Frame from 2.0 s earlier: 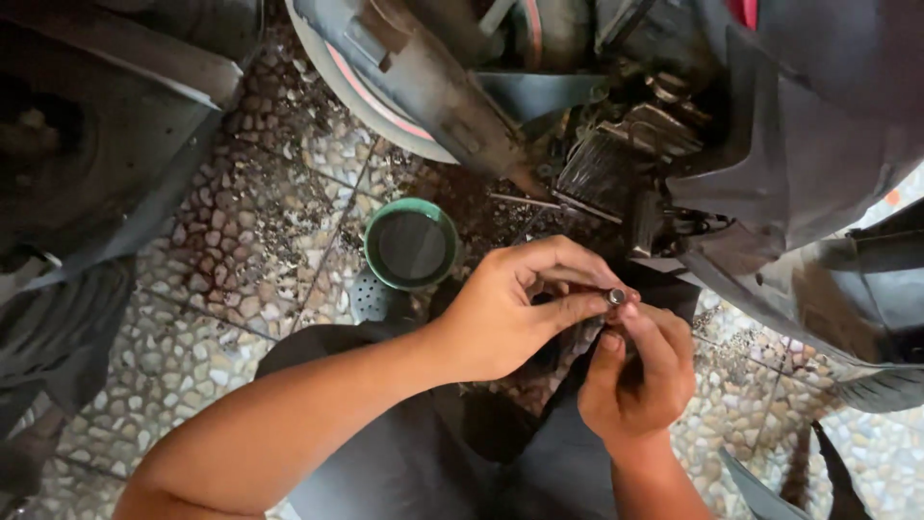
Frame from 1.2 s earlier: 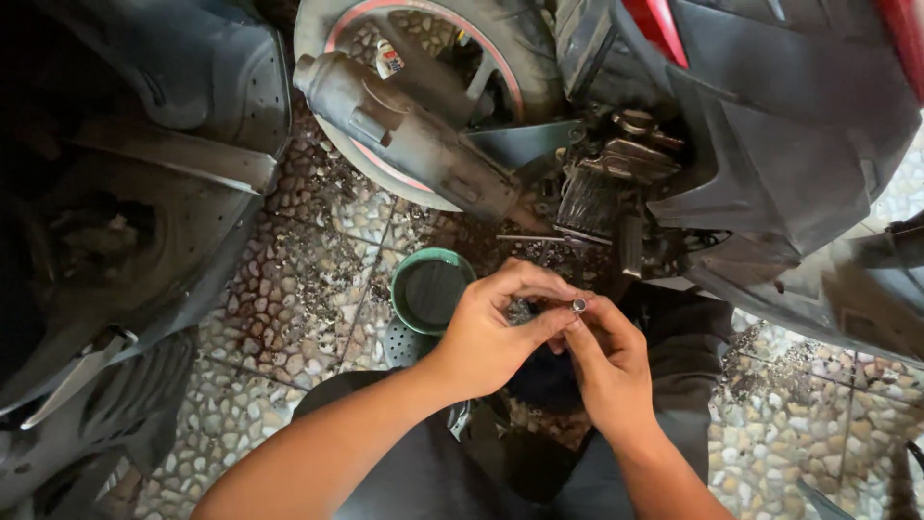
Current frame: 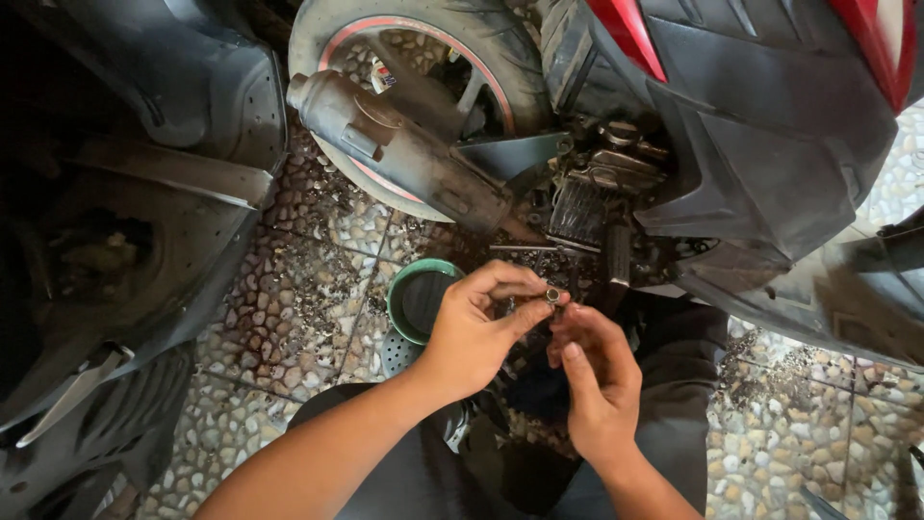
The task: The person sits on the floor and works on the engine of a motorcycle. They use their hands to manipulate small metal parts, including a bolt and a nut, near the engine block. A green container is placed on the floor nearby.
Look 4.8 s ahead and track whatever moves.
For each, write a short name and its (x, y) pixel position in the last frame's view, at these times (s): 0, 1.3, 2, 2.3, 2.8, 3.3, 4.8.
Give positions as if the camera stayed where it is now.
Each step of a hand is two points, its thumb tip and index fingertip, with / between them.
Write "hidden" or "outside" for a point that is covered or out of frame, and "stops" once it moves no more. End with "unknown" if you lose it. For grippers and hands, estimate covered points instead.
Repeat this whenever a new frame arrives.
small metal nut: (553, 295) (564, 317) hidden hidden hidden hidden (540, 335)
left hand: (545, 310)/(539, 289) (557, 332)/(564, 281) (433, 212)/(426, 186) (444, 202)/(436, 185) (447, 199)/(438, 177) (445, 205)/(440, 185) (523, 347)/(534, 321)
right hand: (570, 348)/(577, 312) (573, 324)/(550, 309) (499, 320)/(496, 316) (479, 322)/(478, 320) (469, 322)/(476, 314) (473, 330)/(482, 315) (537, 333)/(541, 318)

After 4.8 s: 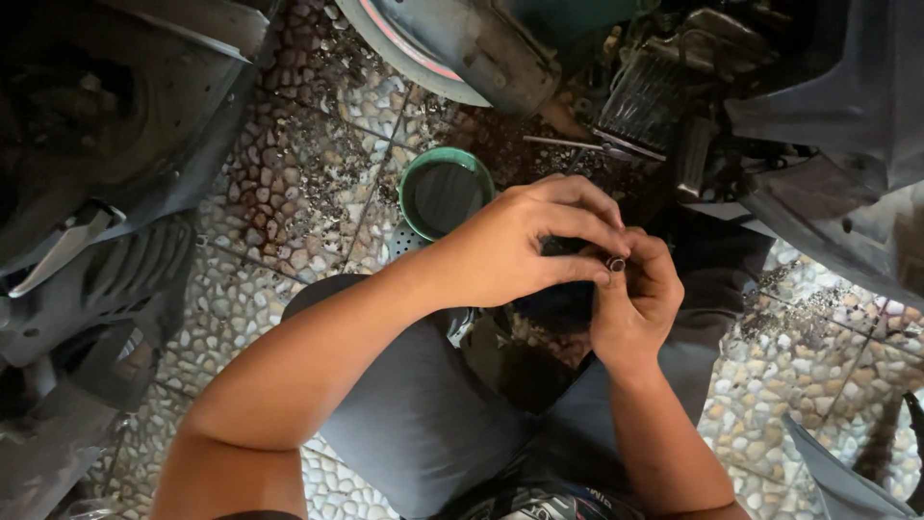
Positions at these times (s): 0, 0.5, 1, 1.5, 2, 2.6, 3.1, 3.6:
small metal nut: (616, 264) (617, 246) (620, 254) (615, 245) (616, 250) (612, 243) (610, 238) hidden
left hand: (600, 280)/(622, 250) (603, 262)/(615, 231) (602, 266)/(620, 236) (602, 265)/(616, 232) (598, 265)/(608, 240) (597, 266)/(594, 235) (599, 260)/(598, 229) (577, 230)/(595, 182)
right hand: (606, 260)/(612, 242) (617, 267)/(656, 241) (613, 273)/(650, 238) (636, 250)/(621, 213) (621, 250)/(596, 217) (609, 257)/(573, 212) (611, 243)/(578, 197) (715, 162)/(726, 129)

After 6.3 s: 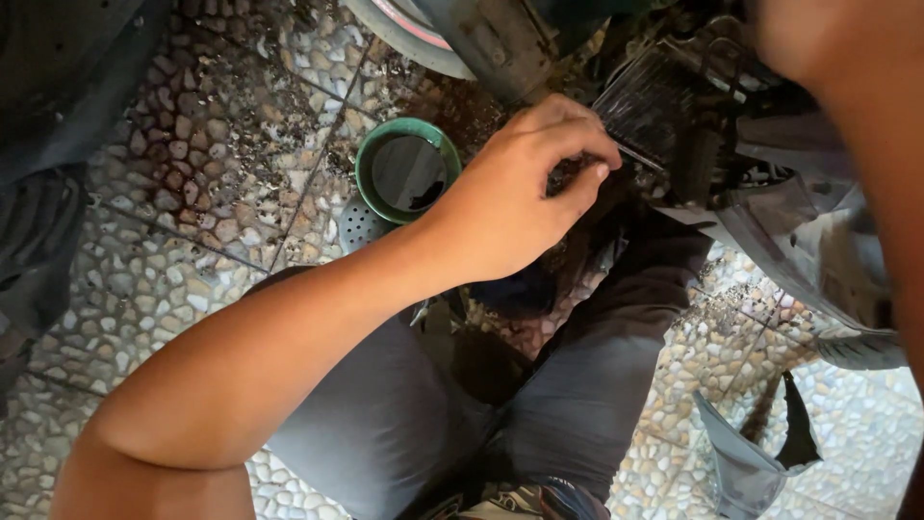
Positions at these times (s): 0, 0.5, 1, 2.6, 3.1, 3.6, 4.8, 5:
left hand: (599, 178)/(610, 158) (599, 179)/(608, 161) (606, 181)/(615, 162) (550, 158)/(545, 145) unknown

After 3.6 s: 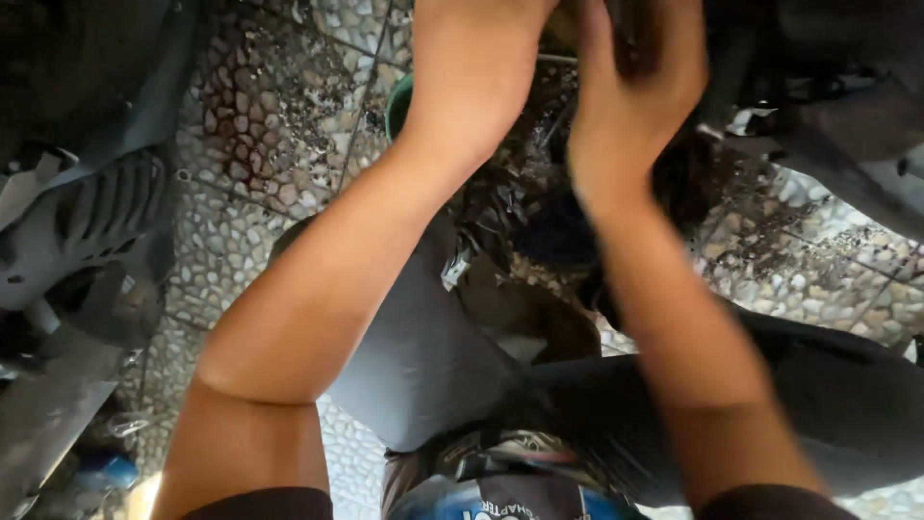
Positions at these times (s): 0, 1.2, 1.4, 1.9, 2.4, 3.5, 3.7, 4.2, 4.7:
small metal nut: hidden hidden hidden hidden outside (680, 4) (677, 8) (679, 9) (682, 21)
black-handled screwdriver: hidden hidden hidden (720, 98) (748, 49) (779, 64) (773, 74) (850, 45) (782, 77)
left hand: outside (538, 20)/outside (539, 26)/outside (606, 14)/outside (622, 0)/outside (654, 21)/outside (656, 21)/outside (659, 21)/outside (661, 35)/outside
right hand: (599, 43)/(607, 34) (538, 203)/(541, 180) (538, 209)/(547, 194) (656, 128)/(678, 134) (686, 60)/(710, 22) (724, 40)/outside (723, 45)/outside (765, 35)/outside (726, 66)/(744, 11)

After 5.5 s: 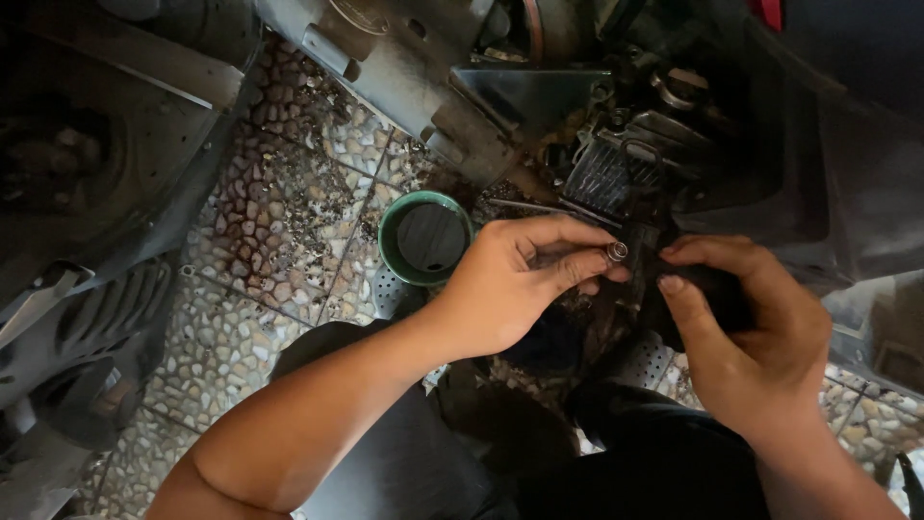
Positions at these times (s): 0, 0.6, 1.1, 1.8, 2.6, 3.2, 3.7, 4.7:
small metal nut: (616, 251) (616, 255) (614, 250) (614, 270) (605, 270) (616, 270) (613, 276) (619, 262)
black-handled screwdriver: (718, 293) (698, 311) (676, 300) (683, 302) (676, 291) (705, 279) (693, 303) (698, 304)
left hand: (601, 259)/(617, 245) (606, 267)/(610, 245) (601, 263)/(604, 240) (606, 283)/(606, 264) (592, 283)/(595, 267) (598, 284)/(595, 267) (597, 288)/(592, 274) (599, 271)/(609, 253)
right hand: (668, 282)/(681, 255) (654, 284)/(662, 262) (641, 280)/(646, 255) (646, 276)/(655, 252) (633, 273)/(644, 251) (654, 269)/(667, 243) (644, 290)/(656, 262) (651, 283)/(662, 257)

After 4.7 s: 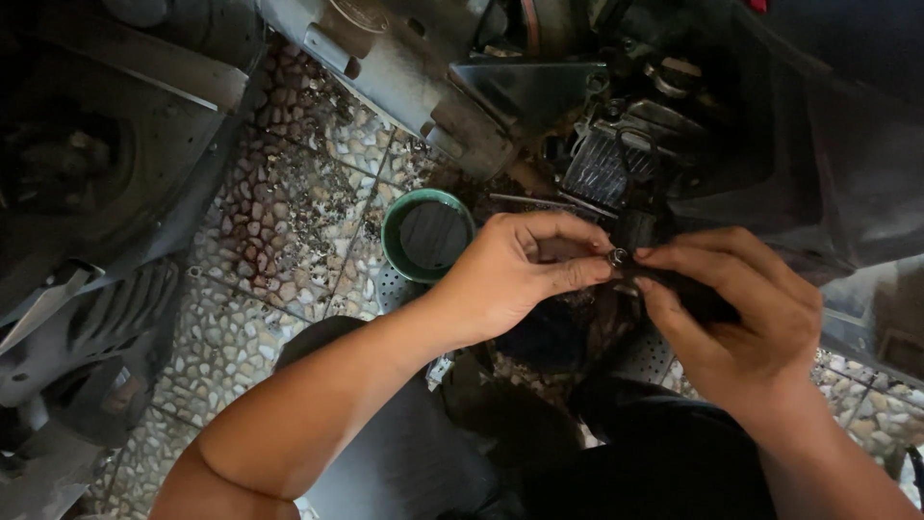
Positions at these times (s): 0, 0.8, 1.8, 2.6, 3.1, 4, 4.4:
small metal nut: (618, 257) (612, 245) (608, 234) (608, 238) (596, 237) stops
black-handled screwdriver: (696, 296) (698, 281) (700, 282) (684, 284) (685, 275) (671, 274) (676, 273)
left hand: (598, 266)/(608, 249) (593, 250)/(610, 243) (591, 248)/(593, 232) (594, 249)/(595, 234) (587, 245)/(594, 202) (591, 258)/(592, 240) (587, 255)/(575, 243)
right hand: (649, 277)/(659, 250) (650, 266)/(659, 243) (652, 260)/(667, 240) (639, 261)/(648, 242) (642, 258)/(654, 236) (628, 264)/(639, 239) (634, 262)/(646, 240)

